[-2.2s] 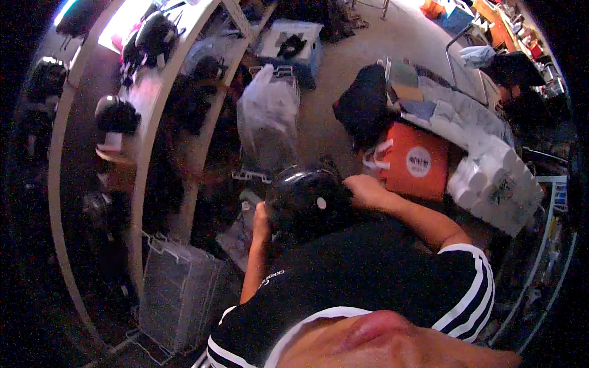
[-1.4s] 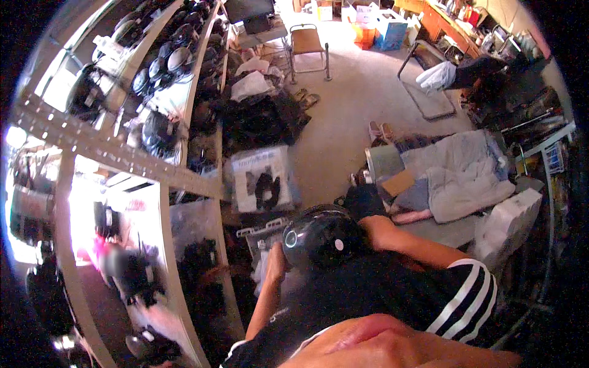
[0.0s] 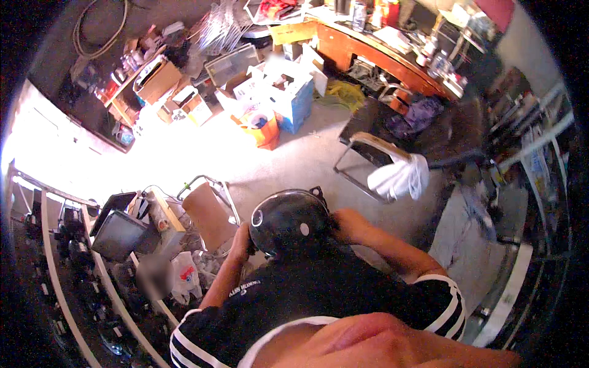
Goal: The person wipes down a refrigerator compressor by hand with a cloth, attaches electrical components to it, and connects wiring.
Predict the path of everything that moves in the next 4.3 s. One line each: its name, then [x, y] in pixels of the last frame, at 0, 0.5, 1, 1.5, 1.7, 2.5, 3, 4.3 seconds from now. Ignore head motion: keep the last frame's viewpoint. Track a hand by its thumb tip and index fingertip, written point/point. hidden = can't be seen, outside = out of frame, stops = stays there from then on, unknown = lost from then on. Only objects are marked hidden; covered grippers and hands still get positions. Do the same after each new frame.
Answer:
glossy black refrigerator compressor: [290, 223] [225, 137] [160, 109] [115, 127] [103, 133] [72, 171] [60, 189] [53, 248]
left hand: [251, 221]/[261, 232] [198, 158]/[208, 164] [145, 129]/[152, 133] [107, 146]/[114, 144] [97, 151]/[103, 149] [71, 183]/[73, 180] [61, 200]/[63, 196] [54, 256]/[55, 253]
right hand: [333, 235]/[328, 228] [251, 127]/[253, 126] [171, 95]/[174, 94] [121, 110]/[122, 110] [106, 119]/[108, 119] [72, 159]/[73, 161] [59, 179]/[59, 180] [51, 239]/[52, 240]

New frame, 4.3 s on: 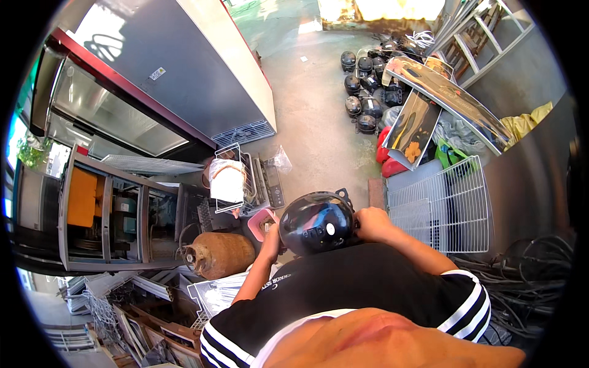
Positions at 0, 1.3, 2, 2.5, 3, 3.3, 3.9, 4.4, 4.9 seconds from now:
glossy black refrigerator compressor: [317, 223] [271, 7] outside outside outside outside [197, 2] [184, 10] [180, 18]
left hand: [276, 223]/[286, 235] [255, 17]/[261, 19] [237, 4]/[242, 5] [223, 1]/[227, 2] [212, 0]/outside [206, 3]/[209, 3] [194, 7]/[197, 6] [185, 14]/[188, 14] [182, 20]/[185, 21]
right hand: [359, 236]/[355, 229] [286, 3]/[287, 4] outside outside outside outside outside [188, 8]/[188, 9] [181, 17]/[181, 18]

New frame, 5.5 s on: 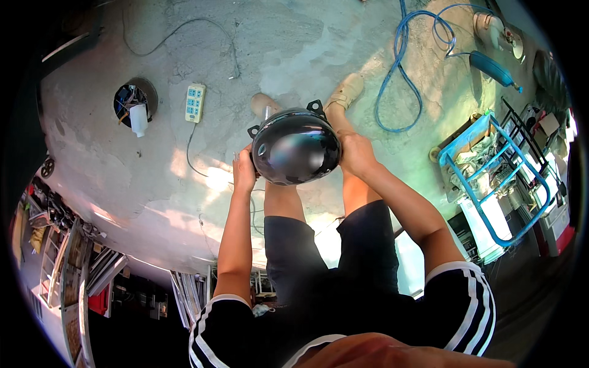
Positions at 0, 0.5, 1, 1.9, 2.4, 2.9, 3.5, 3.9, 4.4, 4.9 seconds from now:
glossy black refrigerator compressor: [295, 146] [320, 94] [336, 67] stops
bunch of black rubber feet: hidden hidden hidden hidden hidden [357, 125] [344, 126] [345, 138] [375, 233] [297, 302]
silver capacitor with black lead: [268, 112] [266, 96] [266, 84] stops
small metal clip: hidden [269, 93] [290, 58] [289, 59] hidden hidden [278, 80] stops
left hand: [243, 147]/[258, 143] [278, 87]/[283, 95] [298, 56]/[300, 60] [297, 52]/[298, 63] [284, 71]/[288, 86] [286, 89]/[280, 83] [282, 90]/[272, 84] [306, 134]/[314, 133] [365, 209]/[388, 205] [294, 302]/[302, 300]
right hand: [337, 150]/[335, 143] [343, 107]/[344, 102] [355, 82]/[356, 77] [356, 83]/[356, 77] [356, 80]/[358, 72] [349, 107]/[347, 111] [347, 110]/[340, 118] [349, 124]/[337, 127] [380, 252]/[387, 240] [318, 340]/[321, 349]

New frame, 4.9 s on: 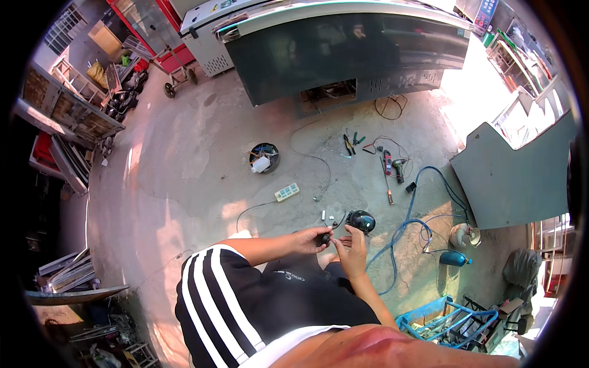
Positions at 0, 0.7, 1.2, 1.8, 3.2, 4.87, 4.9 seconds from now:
pinkish striped cloth: hidden hidden hidden [226, 21] [261, 111] [347, 221] [352, 221]
bunch of black rubber feet: [322, 239] [234, 282] [199, 222] [190, 219] [221, 132] hidden hidden
left hand: [330, 227]/[331, 233] [225, 279]/[227, 266] [195, 217]/[194, 208] [182, 217]/[180, 214] [233, 134]/[233, 117] [335, 225]/[338, 236] [337, 225]/[340, 238]
right hand: [337, 240]/[347, 227] [380, 253]/[384, 257] [316, 190]/[317, 182] [264, 31]/[262, 28] [263, 78]/[264, 81] [350, 231]/[350, 230] [353, 229]/[353, 228]

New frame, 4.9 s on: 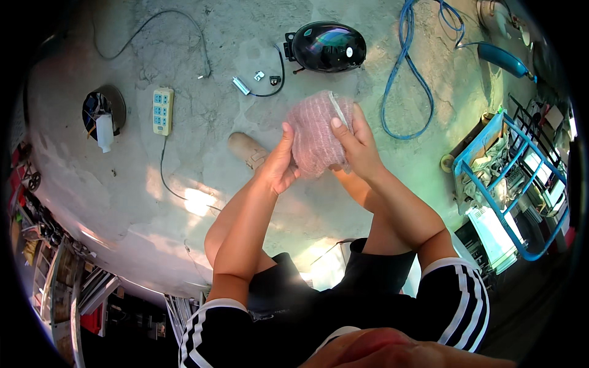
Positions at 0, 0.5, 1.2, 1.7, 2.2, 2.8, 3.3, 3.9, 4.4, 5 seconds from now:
glossy black refrigerator compressor: [329, 47] [329, 47] [329, 47] [329, 47] [322, 49] [324, 49] [317, 54] [315, 54] [313, 52] [323, 52]
pinkish striped cloth: [318, 132] [390, 102] [402, 89] [359, 53] [332, 45] [329, 47] [335, 62] stops
bunch of black rubber feet: hidden [334, 126] [359, 140] [349, 102] hidden hidden [349, 78] [346, 80] hidden hidden
left hand: [286, 123]/[312, 132] [361, 148]/[364, 134] [388, 122]/[388, 138] [339, 70]/[361, 83] [343, 53]/[360, 69] [344, 53]/[363, 64] [343, 54]/[356, 60] [348, 61]/[353, 63] [326, 53]/[338, 68] [315, 60]/[319, 61]
right hand: [334, 120]/[329, 101] [466, 82]/[455, 63] [423, 62]/[426, 39] [351, 25]/[355, 12] [302, 37]/[306, 22] [296, 35]/[297, 29] [294, 51]/[294, 43] [295, 45]/[290, 37] [297, 40]/[297, 37] [302, 46]/[301, 47]

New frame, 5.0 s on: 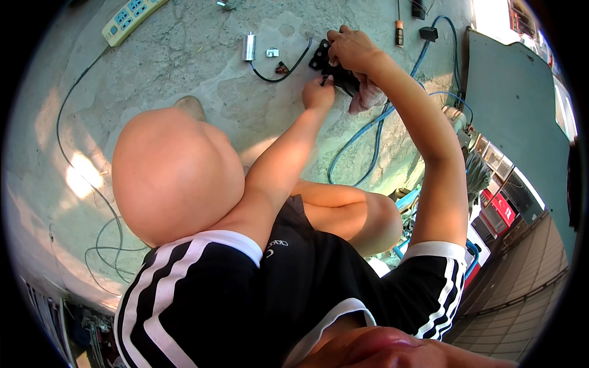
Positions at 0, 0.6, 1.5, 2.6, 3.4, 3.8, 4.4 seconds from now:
glossy black refrigerator compressor: [343, 75] [354, 66] [354, 84] [351, 64] [369, 76] [372, 77] [367, 74]
pinkish striped cloth: [367, 94] [372, 78] [360, 71] [348, 76] [339, 99] [383, 104] [364, 100]
left hand: [330, 77]/[329, 81] [331, 76]/[331, 83] [321, 72]/[323, 85] [322, 78]/[322, 79] [323, 73]/[323, 71] [331, 60]/[325, 78] [352, 65]/[335, 80]
right hand: [340, 58]/[336, 58] [377, 51]/[377, 52] [395, 80]/[380, 85] [356, 76]/[352, 60] [350, 115]/[348, 99] [405, 97]/[411, 82] [377, 85]/[388, 73]

